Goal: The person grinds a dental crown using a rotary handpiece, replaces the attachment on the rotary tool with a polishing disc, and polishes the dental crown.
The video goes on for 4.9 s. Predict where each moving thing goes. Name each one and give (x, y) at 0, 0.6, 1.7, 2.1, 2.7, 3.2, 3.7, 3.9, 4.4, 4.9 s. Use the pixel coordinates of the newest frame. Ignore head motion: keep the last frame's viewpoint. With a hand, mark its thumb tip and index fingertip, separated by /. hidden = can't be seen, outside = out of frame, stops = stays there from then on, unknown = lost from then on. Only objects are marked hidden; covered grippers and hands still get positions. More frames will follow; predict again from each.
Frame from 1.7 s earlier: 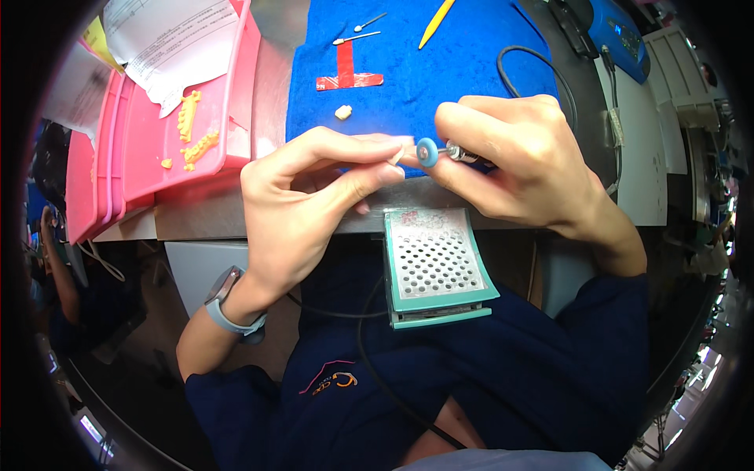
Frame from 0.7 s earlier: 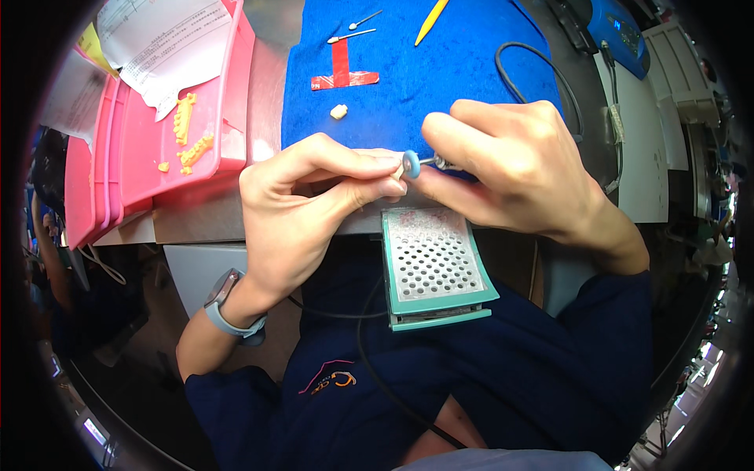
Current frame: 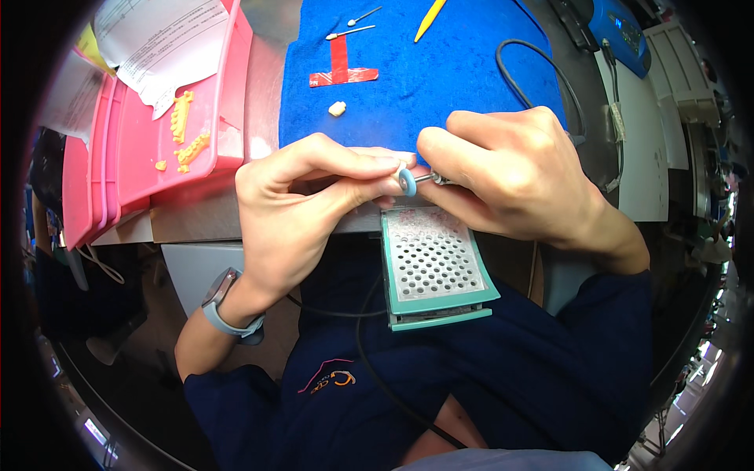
rotary handpiece with blue polishing disc: (439, 177) (446, 160) (443, 182) (444, 180) (448, 157) (442, 179) (442, 182) (446, 174) (451, 159) (460, 150)
left hand: (376, 177)/(382, 168) (373, 181)/(383, 166) (373, 178)/(386, 172) (372, 179)/(386, 175) (374, 179)/(370, 180) (372, 181)/(368, 179) (373, 180)/(366, 181) (373, 178)/(367, 180) (372, 179)/(366, 175) (382, 181)/(373, 156)
right hand: (430, 172)/(455, 160) (430, 170)/(463, 153) (434, 177)/(457, 164) (434, 176)/(458, 162) (435, 166)/(462, 150) (431, 175)/(458, 159) (430, 181)/(453, 165) (433, 181)/(453, 164) (439, 169)/(456, 151) (438, 159)/(462, 143)

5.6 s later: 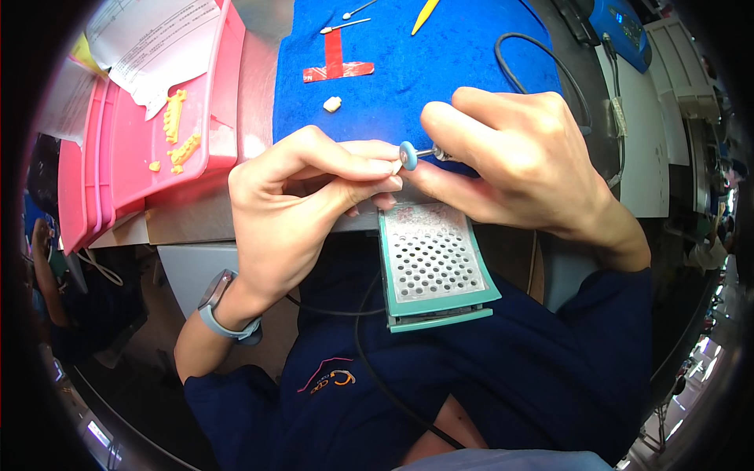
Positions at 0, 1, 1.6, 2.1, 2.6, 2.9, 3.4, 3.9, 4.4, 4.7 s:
small white dental crown: (396, 167) (395, 171) (391, 158) (391, 151) (399, 160) (397, 164) stops
rotary handpiece with blue polishing disc: (442, 151) (442, 166) (453, 151) (454, 145) (444, 147) (443, 157) (443, 161) (439, 171) (448, 150) (446, 158)
left hand: (369, 176)/(369, 171) (370, 174)/(369, 178) (376, 171)/(376, 151) (376, 166)/(373, 146) (374, 175)/(379, 159) (375, 173)/(380, 161) (374, 174)/(377, 162) (375, 172)/(369, 167) (372, 176)/(376, 167) (374, 177)/(375, 172)
right hand: (427, 164)/(457, 144) (431, 173)/(451, 156) (434, 158)/(458, 140) (424, 159)/(454, 143) (426, 160)/(458, 145) (420, 167)/(449, 149) (428, 166)/(452, 151) (416, 175)/(443, 158) (430, 164)/(462, 145) (429, 166)/(457, 152)

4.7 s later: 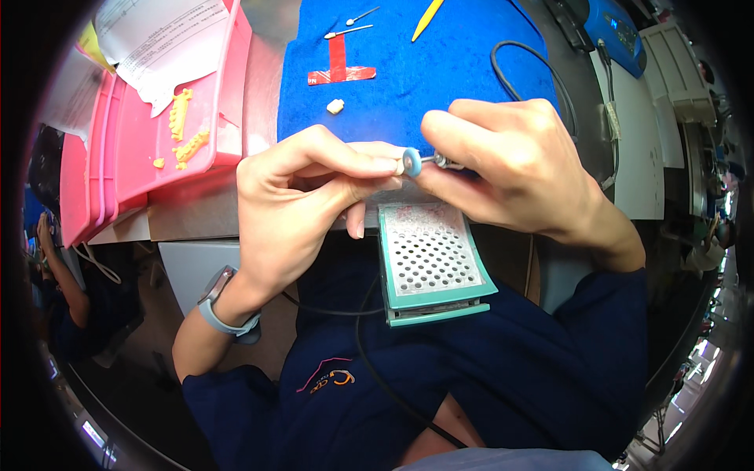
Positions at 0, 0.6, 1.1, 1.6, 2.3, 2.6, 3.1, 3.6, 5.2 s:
small white dental crown: (399, 167) (399, 166) (397, 157) (388, 136) (393, 153) (389, 157) (395, 168) (397, 170) (400, 174)
rotary handpiece with blue polishing disc: (443, 159) (443, 161) (450, 143) (455, 136) (461, 144) (453, 148) (443, 156) (440, 172) (445, 167)
left hand: (374, 176)/(376, 170) (372, 171)/(372, 170) (371, 169)/(372, 164) (367, 152)/(366, 131) (383, 168)/(372, 141) (378, 173)/(370, 150) (378, 182)/(374, 162) (377, 180)/(371, 168) (376, 181)/(375, 169)
right hand: (427, 167)/(453, 153) (432, 170)/(450, 155) (430, 152)/(457, 135) (422, 144)/(454, 132) (420, 151)/(456, 137) (420, 156)/(457, 141) (425, 164)/(450, 145) (427, 171)/(450, 157) (433, 177)/(454, 161)

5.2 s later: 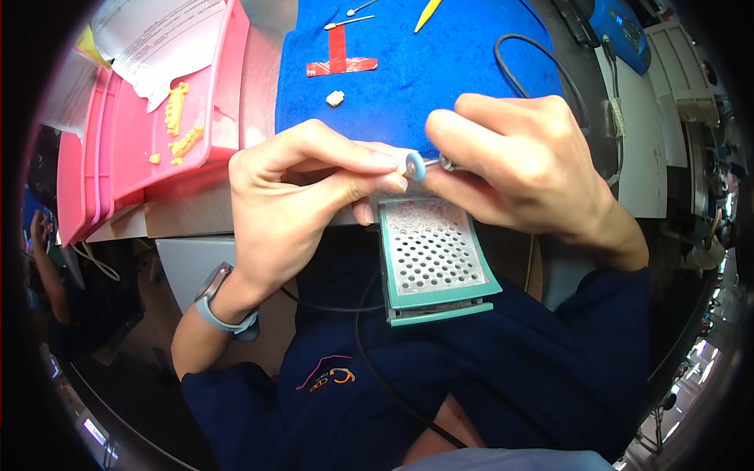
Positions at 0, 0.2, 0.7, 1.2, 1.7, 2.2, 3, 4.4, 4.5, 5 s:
small white dental crown: (402, 168) (403, 171) (403, 172) (403, 174) (404, 174) (406, 169) (399, 157) stops
rotary handpiece with blue polishing disc: (449, 161) (450, 163) (449, 162) (449, 171) (450, 172) (457, 153) (460, 142) (451, 136) stops
left hand: (377, 175)/(376, 163) (377, 177)/(378, 169) (375, 173)/(377, 168) (370, 172)/(375, 172) (370, 172)/(375, 172) (377, 174)/(376, 170) (381, 171)/(379, 151) (382, 166)/(374, 137) (381, 167)/(376, 141) (383, 165)/(374, 148)
right hand: (436, 171)/(459, 155) (441, 168)/(462, 152) (442, 169)/(465, 153) (440, 174)/(466, 161) (442, 178)/(465, 163) (442, 163)/(474, 145) (444, 153)/(469, 135) (434, 151)/(452, 120) (432, 150)/(451, 121) (429, 151)/(459, 132)

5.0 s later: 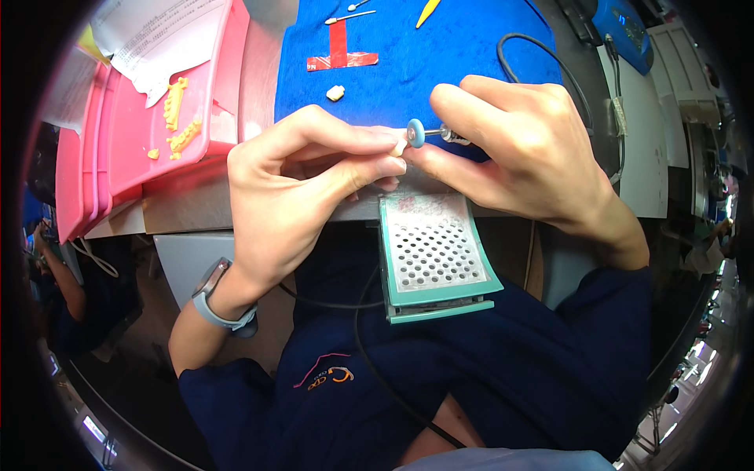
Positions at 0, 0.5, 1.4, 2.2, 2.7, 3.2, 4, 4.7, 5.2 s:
small white dental crown: (399, 147) (399, 157) (401, 158) (402, 155) (402, 161) (403, 164) (399, 147) (402, 158) (403, 160)
rotary handpiece with blue polishing disc: (450, 133) (447, 154) (450, 152) (456, 146) (452, 153) (452, 158) (467, 140) (450, 138) (448, 160)
left hand: (383, 161)/(374, 144) (382, 164)/(372, 153) (378, 166)/(374, 155) (386, 170)/(385, 145) (384, 168)/(371, 160) (379, 172)/(369, 164) (382, 165)/(379, 129) (384, 174)/(383, 149) (386, 173)/(385, 155)
right hand: (430, 147)/(461, 128) (429, 158)/(465, 143) (437, 164)/(459, 148) (434, 162)/(457, 132) (435, 163)/(466, 147) (439, 167)/(463, 147) (433, 148)/(472, 138) (428, 161)/(462, 133) (432, 164)/(463, 147)

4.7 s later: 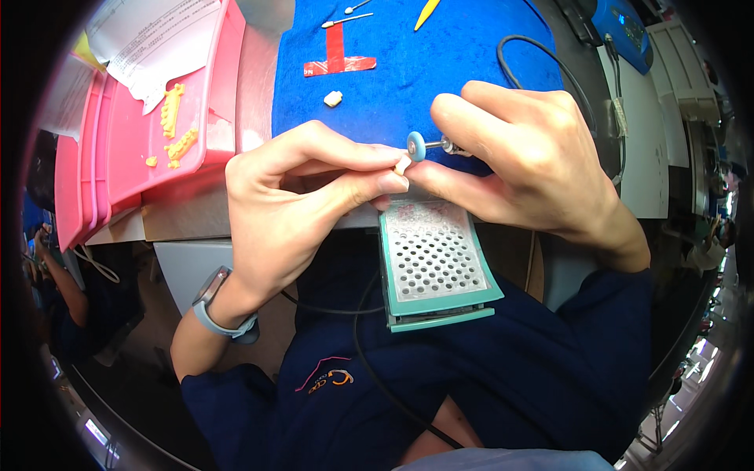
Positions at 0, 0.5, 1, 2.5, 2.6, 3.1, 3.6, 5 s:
rotary handpiece with blue polishing disc: (450, 144) (449, 166) (446, 175) (460, 145) (459, 145) (451, 146) (449, 165) (452, 177)
left hand: (384, 181)/(383, 156) (386, 180)/(385, 162) (386, 181)/(385, 162) (376, 174)/(375, 146) (375, 175)/(372, 150) (378, 177)/(382, 165) (376, 176)/(372, 173) (374, 173)/(370, 177)
right hand: (429, 167)/(463, 138) (432, 170)/(464, 153) (433, 174)/(458, 157) (434, 159)/(461, 142) (435, 160)/(459, 140) (434, 160)/(459, 136) (439, 166)/(466, 153) (440, 176)/(466, 159)

